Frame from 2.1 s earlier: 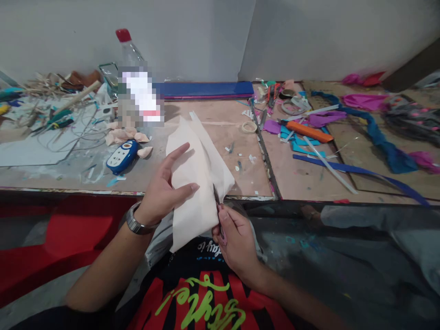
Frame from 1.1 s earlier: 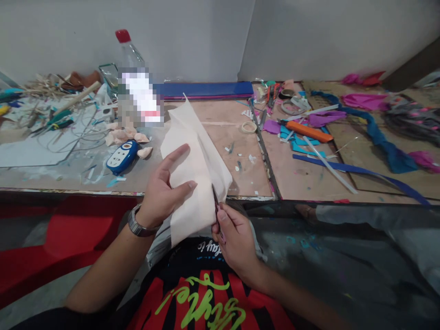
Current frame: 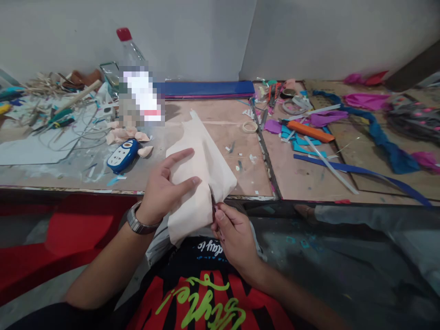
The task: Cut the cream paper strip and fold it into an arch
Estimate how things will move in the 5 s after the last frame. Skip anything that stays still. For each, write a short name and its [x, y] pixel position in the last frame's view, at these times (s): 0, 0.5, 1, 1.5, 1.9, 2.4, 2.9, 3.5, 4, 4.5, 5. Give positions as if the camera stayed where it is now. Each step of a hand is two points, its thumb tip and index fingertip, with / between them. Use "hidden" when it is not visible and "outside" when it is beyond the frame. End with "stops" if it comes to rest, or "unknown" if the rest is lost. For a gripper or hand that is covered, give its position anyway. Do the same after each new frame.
left hand: [201, 178]/[192, 151] [203, 180]/[192, 150] [202, 182]/[191, 151] [204, 185]/[194, 152] [203, 184]/[192, 151] [203, 184]/[192, 151] [203, 185]/[192, 152] [201, 182]/[188, 149] [204, 187]/[192, 153] [204, 189]/[192, 155] [206, 193]/[194, 158]
right hand: [215, 209]/[208, 216] [215, 207]/[211, 221] [215, 207]/[215, 228] [215, 206]/[214, 225] [217, 206]/[214, 225] [216, 206]/[214, 225] [218, 204]/[214, 224] [217, 205]/[215, 224] [218, 203]/[213, 221] [217, 202]/[211, 217] [218, 201]/[210, 215]

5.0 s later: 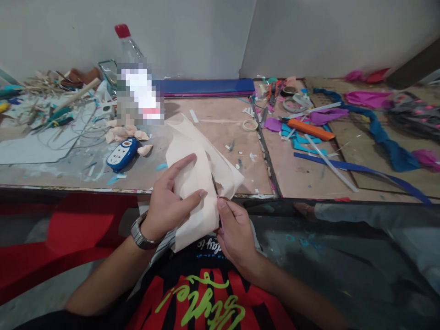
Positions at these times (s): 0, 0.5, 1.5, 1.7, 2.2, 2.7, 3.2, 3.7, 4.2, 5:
cream paper sheet: [225, 171] [227, 171] [228, 173] [230, 173] [230, 174] [232, 177] [230, 177] [229, 177] [231, 177] [230, 182]
left hand: [206, 191]/[194, 157] [206, 193]/[193, 157] [207, 198]/[195, 162] [208, 199]/[197, 163] [209, 202]/[198, 167] [210, 204]/[200, 169] [207, 200]/[196, 165] [206, 199]/[194, 164] [208, 202]/[198, 167] [194, 187]/[188, 160]
right hand: [218, 199]/[210, 214] [217, 198]/[208, 208] [217, 198]/[206, 204] [218, 198]/[206, 201] [219, 197]/[207, 201] [220, 195]/[208, 197] [218, 200]/[207, 205] [219, 199]/[208, 206] [219, 199]/[208, 206] [217, 202]/[205, 214]

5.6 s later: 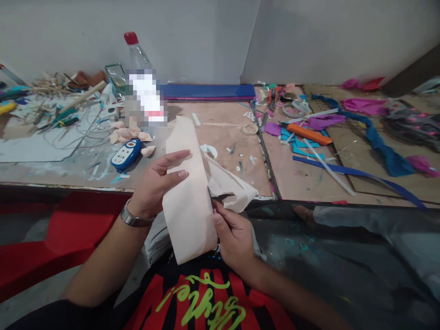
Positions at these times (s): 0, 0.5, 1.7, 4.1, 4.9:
cream paper strip: [188, 191] [188, 189] [187, 181] [191, 186] [192, 189]
small pink-handled scissors: [214, 210] [215, 206] [206, 209] [217, 204] [217, 201]
cream paper sheet: [230, 185] [228, 182] [220, 187] [221, 180] [223, 184]
left hand: [191, 170]/[189, 153] [195, 175]/[185, 145] [187, 163]/[174, 130] [204, 190]/[189, 140] [206, 196]/[191, 144]
right hand: [212, 213]/[203, 202] [214, 208]/[199, 205] [209, 216]/[198, 204] [217, 206]/[206, 220] [218, 203]/[202, 208]

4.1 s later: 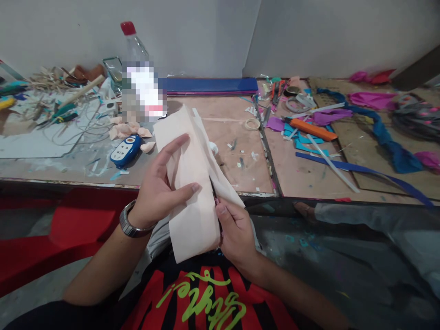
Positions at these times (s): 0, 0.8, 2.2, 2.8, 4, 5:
cream paper strip: [190, 182] [192, 185] [192, 186] [195, 189] stops
small pink-handled scissors: [217, 201] [217, 197] [216, 198] [218, 196] [218, 194] [219, 191]
left hand: [204, 186]/[188, 135] [205, 192]/[191, 139] [205, 188]/[192, 142] [209, 199]/[198, 147] [205, 191]/[195, 148] [205, 192]/[194, 149]
right hand: [217, 203]/[205, 217] [218, 200]/[201, 205] [219, 203]/[201, 205] [218, 201]/[205, 189] [221, 202]/[207, 214] [220, 198]/[205, 204]

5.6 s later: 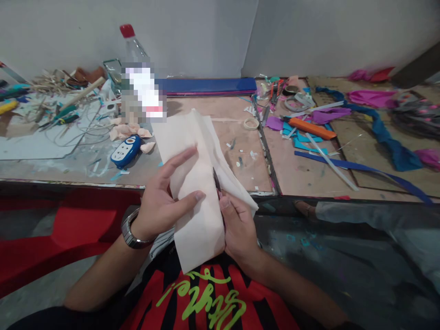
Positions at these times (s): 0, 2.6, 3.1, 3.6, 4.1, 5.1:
cream paper strip: [195, 190] [201, 97] [200, 139] [190, 135] [193, 137] [192, 143]
small pink-handled scissors: [219, 190] [222, 69] [226, 120] [217, 137] stops
cream paper sheet: [228, 174] [241, 48] [268, 147] stops
left hand: [205, 194]/[194, 149] [202, 58]/[195, 24] [209, 104]/[207, 77] [199, 100]/[196, 93] [201, 105]/[201, 103] [204, 102]/[199, 95]
right hand: [220, 195]/[205, 200] [223, 65]/[216, 84] [226, 108]/[217, 119] [217, 129]/[210, 137] unknown

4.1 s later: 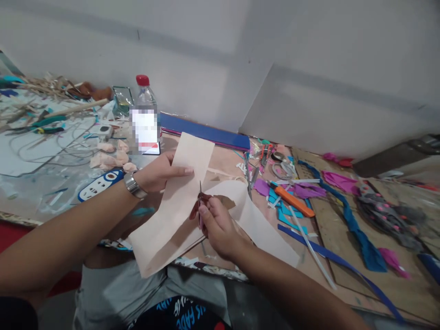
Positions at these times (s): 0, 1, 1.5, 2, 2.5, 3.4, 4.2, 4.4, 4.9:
small pink-handled scissors: [202, 205] [200, 202] [199, 204] [199, 203] [199, 201] [201, 198] [204, 197] stops
left hand: [193, 172]/[194, 165] [198, 167]/[195, 153] [194, 168]/[193, 151] [192, 167]/[194, 150] [191, 167]/[196, 147] [191, 168]/[197, 147] [192, 171]/[198, 148] [193, 172]/[199, 148] [197, 169]/[195, 149]

